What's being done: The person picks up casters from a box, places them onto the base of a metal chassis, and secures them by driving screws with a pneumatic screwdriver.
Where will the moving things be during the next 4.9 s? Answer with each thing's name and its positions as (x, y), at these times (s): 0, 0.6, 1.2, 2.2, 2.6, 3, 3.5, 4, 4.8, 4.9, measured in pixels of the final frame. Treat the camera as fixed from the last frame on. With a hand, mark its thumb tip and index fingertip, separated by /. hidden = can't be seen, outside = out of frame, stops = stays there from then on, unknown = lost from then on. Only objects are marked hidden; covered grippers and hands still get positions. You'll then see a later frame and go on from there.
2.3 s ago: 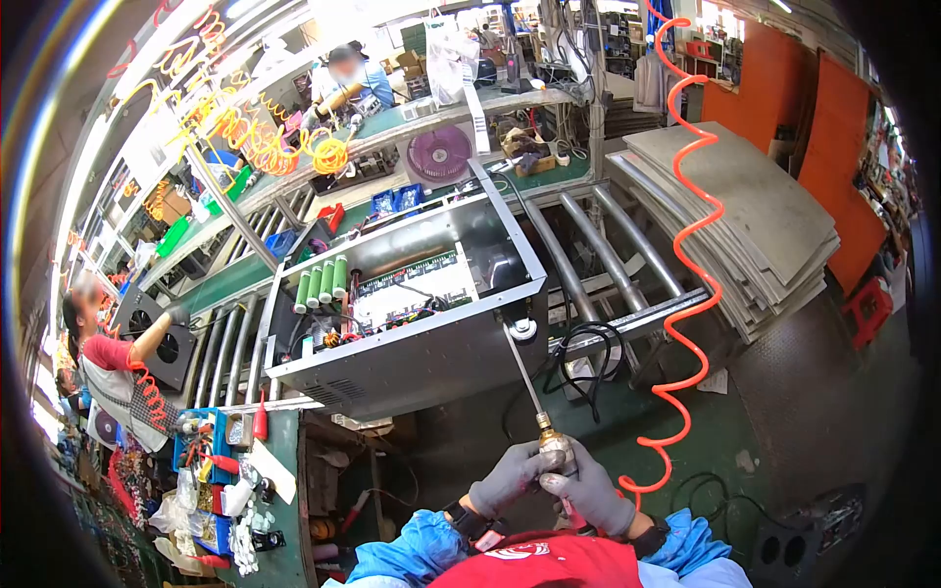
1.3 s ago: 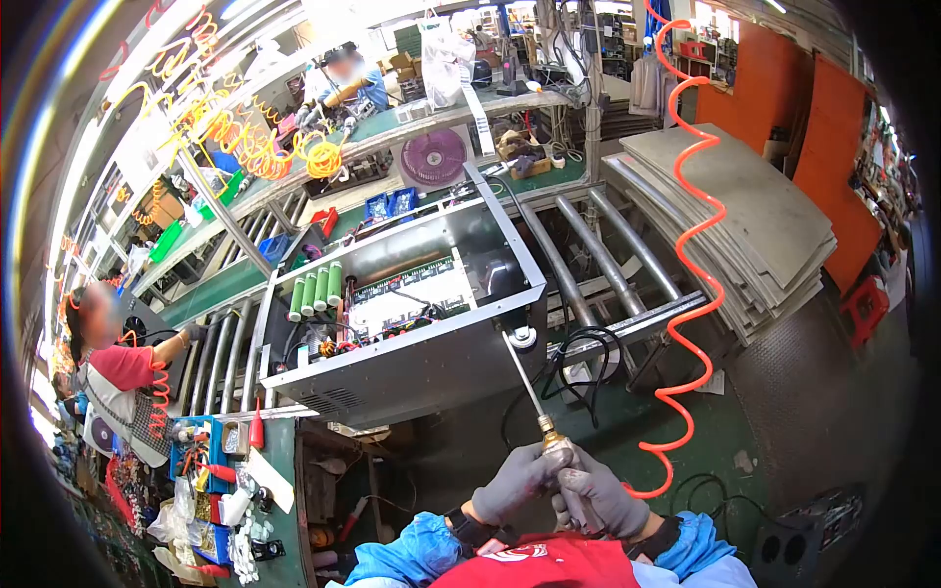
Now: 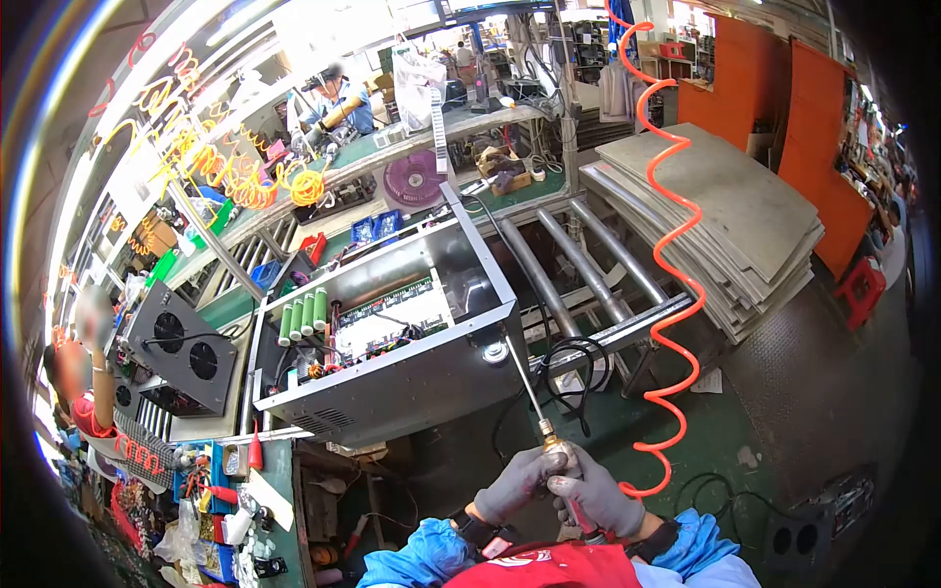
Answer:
pneumatic screwdriver: (559, 456) (566, 452) (561, 450) (540, 531) (484, 542) (452, 548) (378, 552) (361, 542) (440, 525) (459, 525)
black swivel caster: (262, 517) (262, 517) (262, 517) (262, 517) (262, 517) (262, 517) (262, 517) (263, 514) (338, 464) (357, 459)
small brass screw: hidden hidden hidden hidden (368, 502) (348, 519) (291, 515) (294, 491) (343, 449) (360, 444)
left hand: (561, 455)/(570, 469) (562, 455)/(569, 462) (558, 452)/(570, 461) (415, 489)/(428, 488) (348, 499)/(365, 499) (328, 506)/(345, 515) (275, 523)/(278, 516) (271, 506)/(267, 510) (346, 469)/(355, 466) (366, 465)/(374, 461)
right hand: (555, 485)/(553, 453) (590, 460)/(560, 475) (562, 470)/(551, 454) (547, 557)/(542, 518) (496, 566)/(487, 528) (463, 570)/(454, 532) (376, 568)/(382, 545) (353, 559)/(369, 536) (436, 547)/(445, 514) (455, 547)/(463, 514)

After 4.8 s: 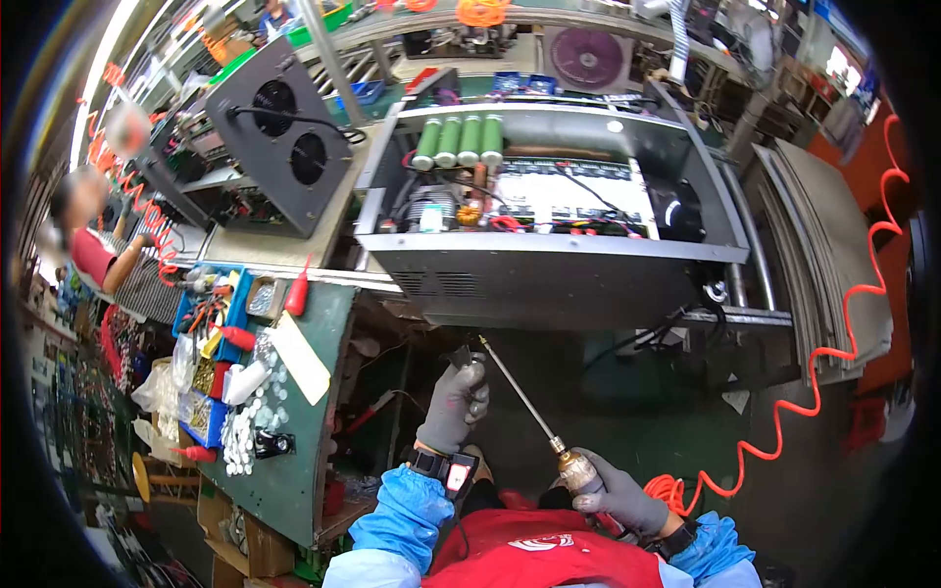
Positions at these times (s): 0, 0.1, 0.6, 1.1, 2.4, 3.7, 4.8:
pneumatic screwdriver: (576, 470) (597, 475) (625, 459) (630, 464) (669, 431) (641, 493) (643, 436)
black swivel caster: (466, 359) (497, 359) (571, 360) (605, 368) (657, 329) stops
small brass screw: (482, 340) (510, 341) (586, 344) (615, 353) (668, 320) stops
left hand: (476, 369)/(482, 364) (507, 370)/(510, 365) (586, 371)/(580, 360) (619, 384)/(612, 376) (662, 344)/(653, 331) (615, 386)/(621, 387) (652, 433)/(646, 445)
right hand: (575, 502)/(575, 454) (595, 504)/(594, 458) (625, 483)/(621, 453) (621, 485)/(633, 452) (662, 451)/(664, 427) (630, 516)/(646, 479) (633, 451)/(642, 423)

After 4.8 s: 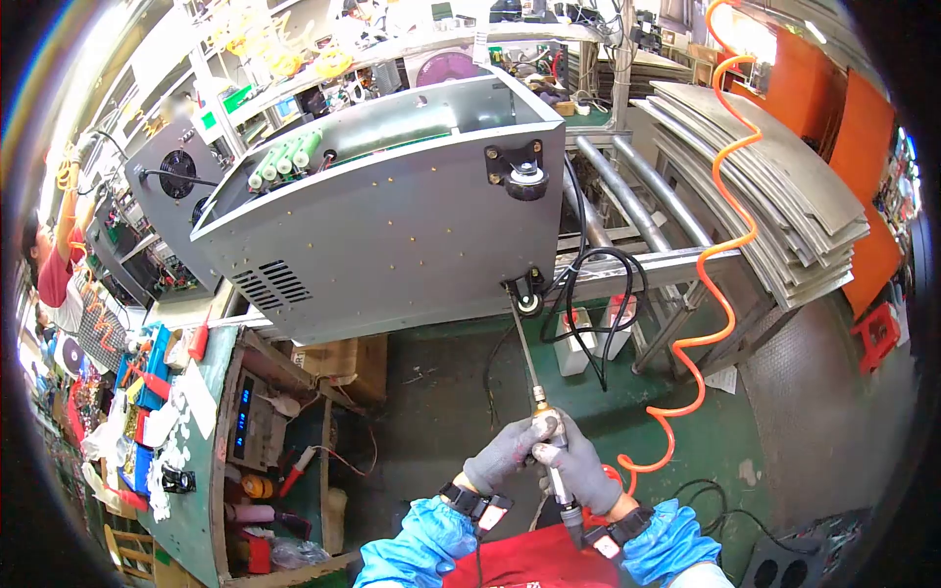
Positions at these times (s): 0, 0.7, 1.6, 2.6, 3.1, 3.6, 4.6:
pneumatic screwdriver: (548, 426) (543, 424) (543, 422) (543, 433) (567, 532) (569, 536) (574, 518)
left hand: (550, 416)/(559, 440) (544, 420)/(553, 440) (544, 417)/(555, 434) (508, 419)/(520, 424) (461, 394)/(477, 400) (472, 401)/(480, 398) (497, 380)/(504, 376)
right hand: (538, 449)/(550, 413) (533, 450)/(543, 414) (535, 449)/(539, 416) (530, 469)/(540, 428) (559, 571)/(570, 514) (562, 575)/(573, 518) (571, 555)/(570, 507)

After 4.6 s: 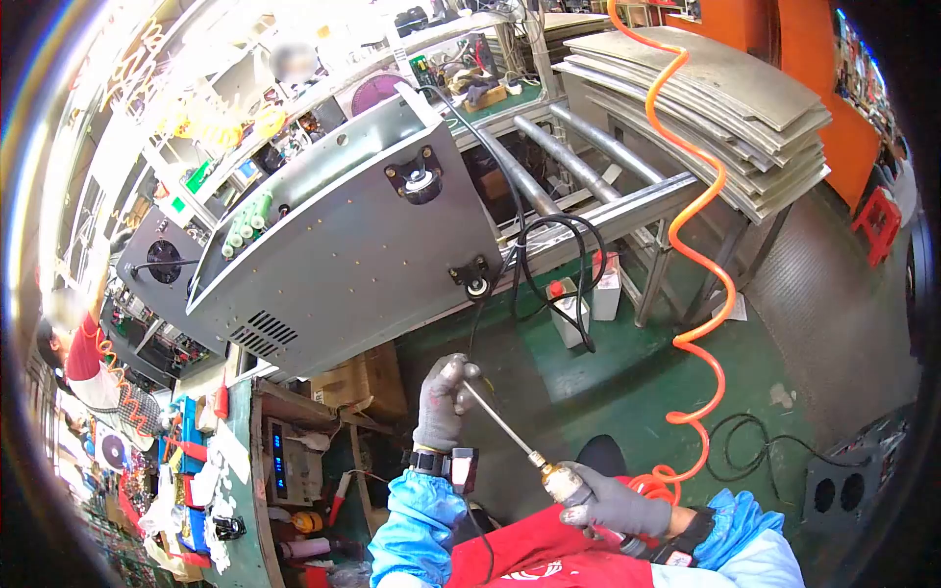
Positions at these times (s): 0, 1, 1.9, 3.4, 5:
pneumatic screwdriver: (562, 481) (570, 490) (543, 385) (539, 384) hidden
left hand: (455, 364)/(465, 360) (450, 367)/(465, 362) (543, 383)/(553, 381) (532, 385)/(544, 380) unknown
right hand: (561, 517)/(560, 471) (573, 520)/(565, 479) (535, 410)/(540, 382) (533, 408)/(533, 378) unknown

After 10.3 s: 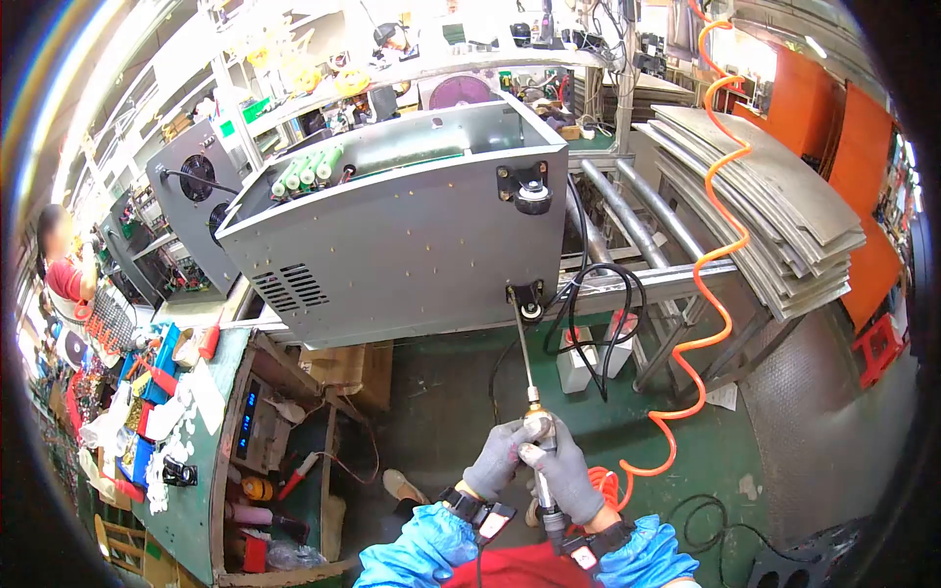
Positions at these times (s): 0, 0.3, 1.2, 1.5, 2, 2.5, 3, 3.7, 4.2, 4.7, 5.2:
pneumatic screwdriver: (540, 426) (537, 422) (538, 415) (560, 426) (567, 415) (573, 406) (568, 406) (528, 550) (448, 473) (386, 529) (361, 550)
red plastic stool: hidden hidden hidden hidden hidden hidden hidden (459, 563) (432, 547) (379, 517) hidden
left hand: (538, 420)/(547, 430) (536, 416)/(546, 426) (539, 409)/(547, 422) (562, 421)/(569, 432) (569, 406)/(574, 419) (574, 398)/(577, 416) (568, 402)/(574, 418) (444, 542)/(442, 542) (362, 493)/(361, 496) (372, 499)/(373, 501) (299, 438)/(313, 437)
right hand: (526, 449)/(539, 418) (526, 444)/(536, 415) (530, 438)/(535, 412) (546, 451)/(559, 420) (555, 436)/(564, 412) (573, 423)/(565, 417) (565, 423)/(561, 414) (525, 567)/(528, 542) (438, 486)/(452, 471) (367, 540)/(399, 522) (337, 569)/(381, 540)

